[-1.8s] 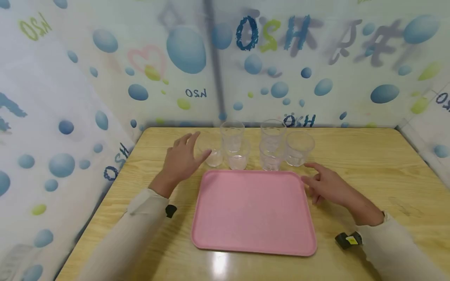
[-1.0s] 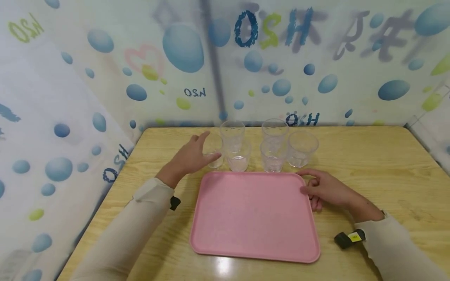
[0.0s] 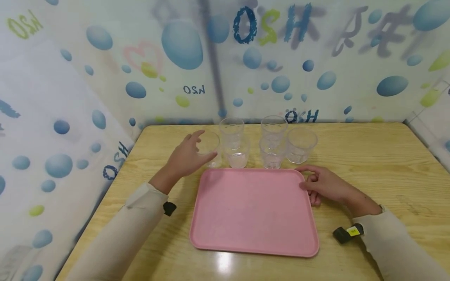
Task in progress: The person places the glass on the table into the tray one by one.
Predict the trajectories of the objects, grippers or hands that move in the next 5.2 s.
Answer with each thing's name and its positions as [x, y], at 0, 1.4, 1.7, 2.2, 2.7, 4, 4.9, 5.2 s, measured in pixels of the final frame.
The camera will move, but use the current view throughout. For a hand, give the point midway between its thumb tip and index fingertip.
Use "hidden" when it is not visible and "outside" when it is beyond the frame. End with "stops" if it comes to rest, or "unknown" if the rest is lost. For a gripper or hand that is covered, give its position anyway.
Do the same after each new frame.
clear plastic glass: [210, 149] [217, 171] [217, 173] [218, 173] [212, 174] stops
left hand: [207, 142] [216, 164] [215, 164] [217, 161] [231, 148] [240, 145] stops

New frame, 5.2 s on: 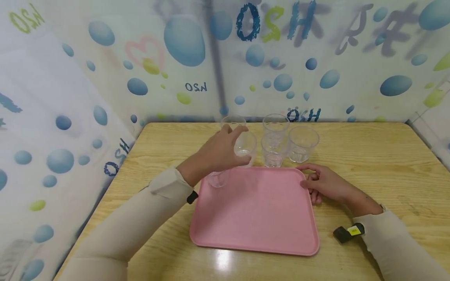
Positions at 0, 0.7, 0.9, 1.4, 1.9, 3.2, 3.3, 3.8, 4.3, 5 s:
clear plastic glass: [243, 148] [245, 164] [241, 174] [224, 195] [215, 202] stops
left hand: [245, 143] [248, 163] [244, 172] [228, 195] [219, 200] [192, 149] [195, 149] [203, 158] [209, 131] [237, 125]

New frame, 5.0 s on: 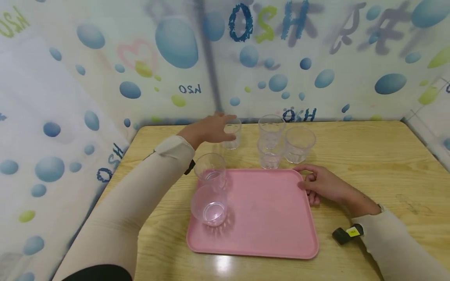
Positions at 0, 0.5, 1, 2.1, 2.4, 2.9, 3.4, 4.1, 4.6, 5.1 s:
clear plastic glass: [231, 133] [231, 134] [233, 139] [235, 145] [239, 152] [244, 164] [245, 170] stops
left hand: [232, 127] [233, 131] [234, 132] [236, 141] [240, 149] [244, 161] [246, 169] [247, 172] [242, 151] [194, 137]

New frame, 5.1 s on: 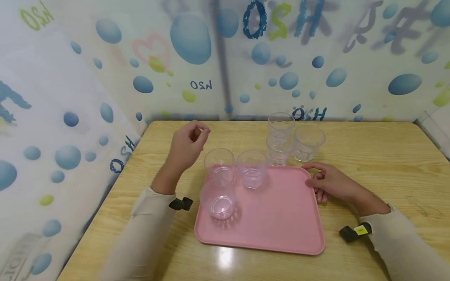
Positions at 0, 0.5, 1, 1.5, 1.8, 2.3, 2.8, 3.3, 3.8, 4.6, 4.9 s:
clear plastic glass: [308, 144] [308, 144] [308, 144] [308, 144] [308, 144] [308, 144] [309, 147] [310, 149] [313, 149] [291, 169] [278, 181]
left hand: [206, 132] [204, 151] [213, 168] stops
right hand: [299, 175] [299, 175] [298, 175] [315, 151] [315, 137] [310, 137] [309, 140] [307, 141] [308, 141] [285, 164] [272, 177]

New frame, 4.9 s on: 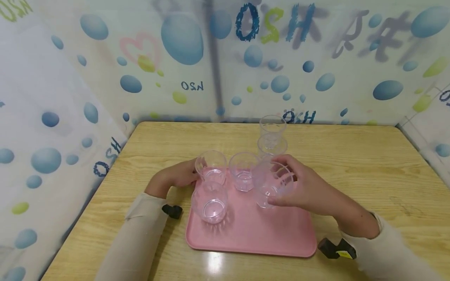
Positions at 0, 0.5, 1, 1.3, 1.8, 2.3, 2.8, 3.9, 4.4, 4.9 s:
clear plastic glass: [271, 183] [256, 196] [249, 203] stops
right hand: [265, 179] [250, 193] [243, 200] [241, 201] [240, 201] [241, 201] [241, 201] [252, 184] [266, 164] [275, 145]

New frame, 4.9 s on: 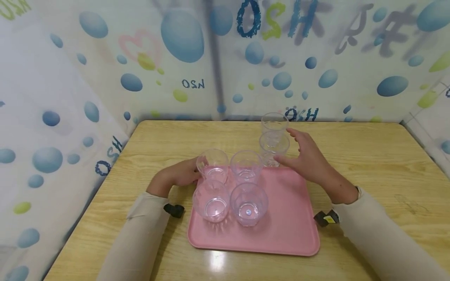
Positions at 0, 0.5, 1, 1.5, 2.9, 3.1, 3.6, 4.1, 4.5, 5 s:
clear plastic glass: [274, 149] [274, 148] [274, 149] [274, 149] [280, 168] [281, 169] [281, 170] stops
right hand: [277, 143] [274, 142] [273, 143] [273, 143] [278, 163] [278, 166] [278, 168] [277, 168] [276, 168] [282, 150]

